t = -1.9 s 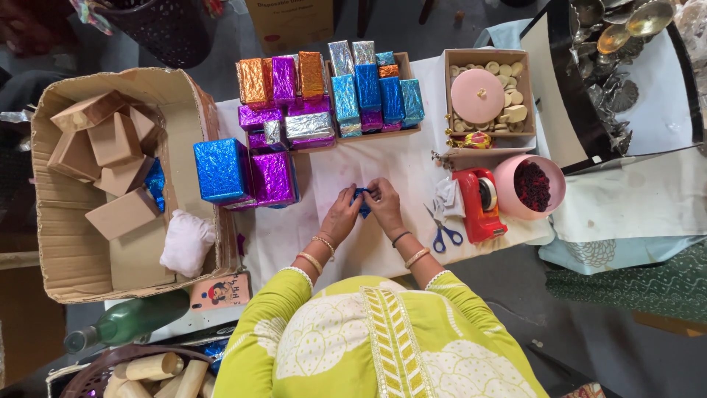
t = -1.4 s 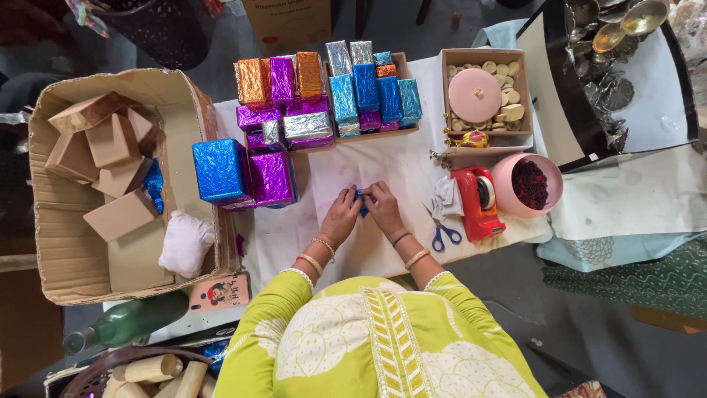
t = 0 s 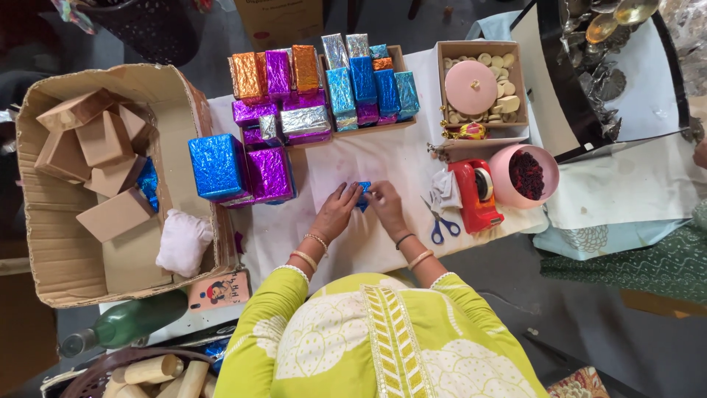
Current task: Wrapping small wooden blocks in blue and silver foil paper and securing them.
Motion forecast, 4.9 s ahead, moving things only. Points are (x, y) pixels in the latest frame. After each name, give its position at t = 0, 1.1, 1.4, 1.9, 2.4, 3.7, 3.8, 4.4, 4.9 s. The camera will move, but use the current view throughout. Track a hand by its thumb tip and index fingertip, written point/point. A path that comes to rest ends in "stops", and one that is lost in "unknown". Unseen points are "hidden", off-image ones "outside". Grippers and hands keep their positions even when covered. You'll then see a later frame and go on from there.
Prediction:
small block wrapped in blue foil: (361, 193) (368, 196) (372, 194) (374, 190) (376, 189) (374, 191) stops
left hand: (346, 207)/(359, 186) (355, 204)/(364, 188) (357, 205)/(365, 186) (357, 204)/(366, 182) (358, 205)/(367, 181) (362, 211)/(367, 186) stops
right hand: (367, 195)/(370, 190) (505, 217)/(508, 215) (498, 213)/(499, 212) (502, 207)/(506, 207) (503, 221)/(510, 216) (402, 203)/(405, 203) (390, 196)/(394, 196) (369, 187)/(373, 183) (369, 190)/(378, 182)

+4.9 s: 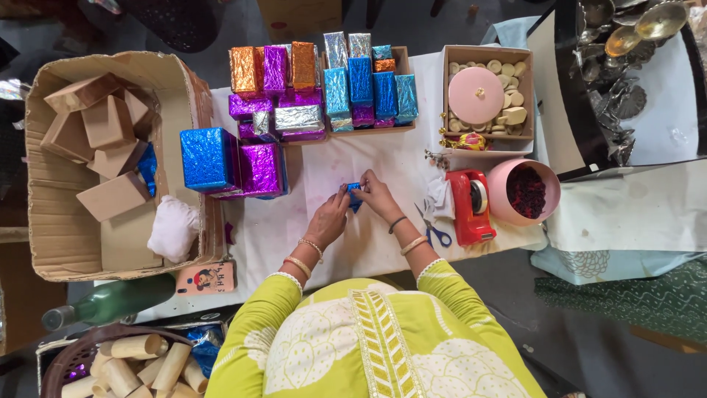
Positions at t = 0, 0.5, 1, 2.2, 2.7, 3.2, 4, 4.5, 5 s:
left hand: (342, 214)/(348, 192) (340, 212)/(348, 187) (353, 201)/(353, 176) (360, 205)/(359, 185) (364, 202)/(359, 187) (364, 201)/(359, 186) (360, 192)/(355, 190) (359, 189)/(358, 186) (355, 191)/(350, 190)
right hand: (353, 192)/(363, 184) (357, 193)/(360, 184) (368, 210)/(366, 206) (371, 207)/(368, 186) (370, 202)/(367, 185) (379, 182)/(376, 176) (368, 200)/(376, 181) (365, 197)/(371, 182) (365, 196)/(370, 181)

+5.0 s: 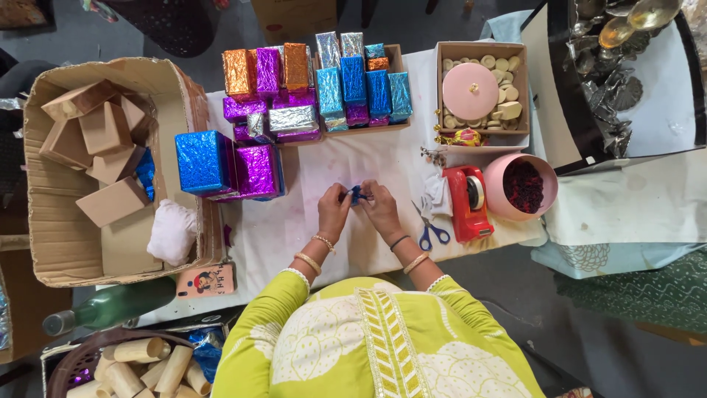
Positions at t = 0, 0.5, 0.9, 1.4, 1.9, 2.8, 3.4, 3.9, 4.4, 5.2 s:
left hand: (350, 195)/(344, 193) (350, 195)/(346, 195) (354, 202)/(355, 195) (351, 212)/(358, 199) (351, 213)/(359, 201) (347, 205)/(360, 191) stops
right hand: (360, 200)/(364, 184) (359, 199)/(362, 183) (363, 196)/(361, 180) (358, 194)/(355, 184) (365, 198)/(361, 192) (369, 205)/(361, 198) (374, 213)/(371, 204) (492, 224)/(503, 214) (483, 222)/(485, 220) (491, 225)/(491, 222)

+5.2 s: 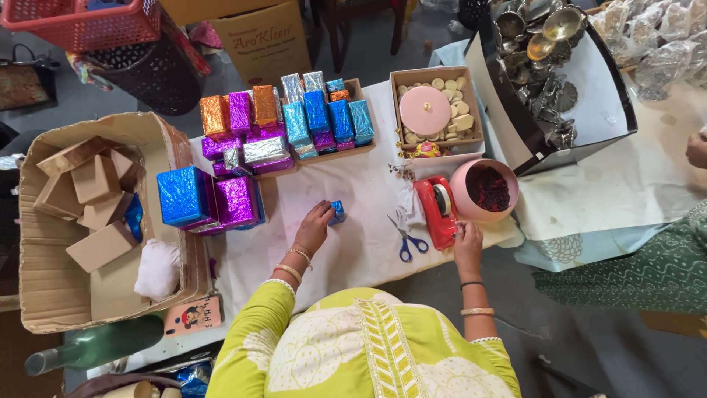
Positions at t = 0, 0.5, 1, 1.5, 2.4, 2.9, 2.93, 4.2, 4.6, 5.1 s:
right hand: (459, 227)/(459, 224) (457, 229)/(464, 221) (458, 236)/(465, 234) (454, 240)/(462, 239) (455, 246)/(458, 245) (396, 235)/(398, 235) (390, 233)/(392, 233) (338, 211)/(342, 209) (335, 213)/(341, 208) (335, 214)/(342, 203)

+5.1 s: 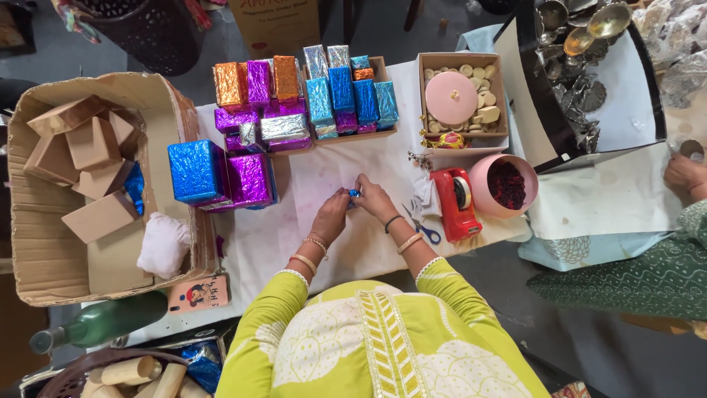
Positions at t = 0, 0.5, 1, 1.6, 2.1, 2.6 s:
small block wrapped in blue foil: (352, 197) (353, 197) (352, 199) (355, 226) (347, 233) (312, 235)
left hand: (342, 206)/(347, 197) (343, 206)/(347, 197) (348, 211)/(348, 189) (360, 254)/(357, 235) (349, 244)/(349, 241) (316, 248)/(316, 243)
right hand: (352, 198)/(359, 187) (356, 201)/(361, 189) (370, 215)/(372, 208) (370, 235)/(365, 232) (361, 246)/(357, 237) (369, 253)/(368, 239)

